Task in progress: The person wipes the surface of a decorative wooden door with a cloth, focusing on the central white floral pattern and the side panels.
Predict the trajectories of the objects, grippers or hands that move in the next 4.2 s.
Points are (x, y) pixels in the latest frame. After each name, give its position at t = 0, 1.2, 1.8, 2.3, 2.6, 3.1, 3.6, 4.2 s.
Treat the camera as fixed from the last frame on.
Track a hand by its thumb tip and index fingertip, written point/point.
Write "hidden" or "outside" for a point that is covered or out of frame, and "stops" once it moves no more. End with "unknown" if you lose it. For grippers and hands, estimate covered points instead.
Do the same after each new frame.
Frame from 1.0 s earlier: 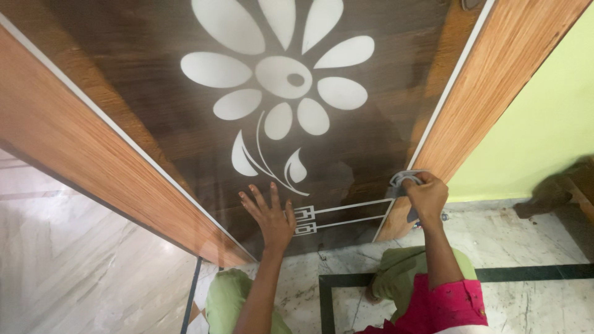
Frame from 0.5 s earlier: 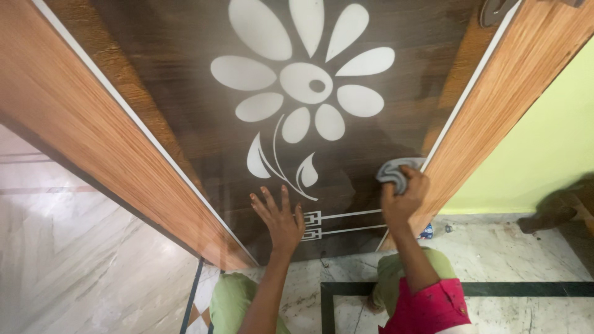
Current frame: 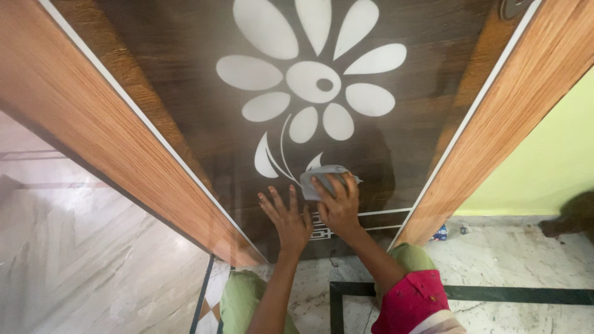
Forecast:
gray cleaning cloth: (322, 181) (473, 169) (381, 200) (330, 206) (324, 203) (310, 217) (316, 226) (323, 220)
left hand: (305, 205)/(291, 186) (307, 205)/(289, 187) (306, 204)/(286, 187) (307, 205)/(287, 186) (315, 208)/(300, 189) (304, 216)/(306, 212) (304, 218)/(313, 214) (301, 211)/(306, 203)
right hand: (323, 197)/(314, 179) (469, 171)/(497, 162) (383, 197)/(392, 191) (331, 210)/(334, 200) (326, 205)/(322, 202) (320, 208)/(317, 192) (336, 203)/(329, 210) (343, 195)/(343, 198)

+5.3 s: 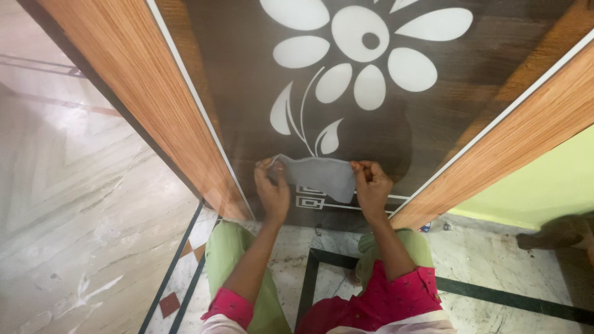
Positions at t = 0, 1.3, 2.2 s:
gray cleaning cloth: (318, 176) outside (261, 141)
left hand: (280, 167)/(272, 161) outside (285, 148)/(251, 123)
right hand: (354, 163)/(357, 165) (360, 162)/(358, 159) (409, 164)/(406, 162)

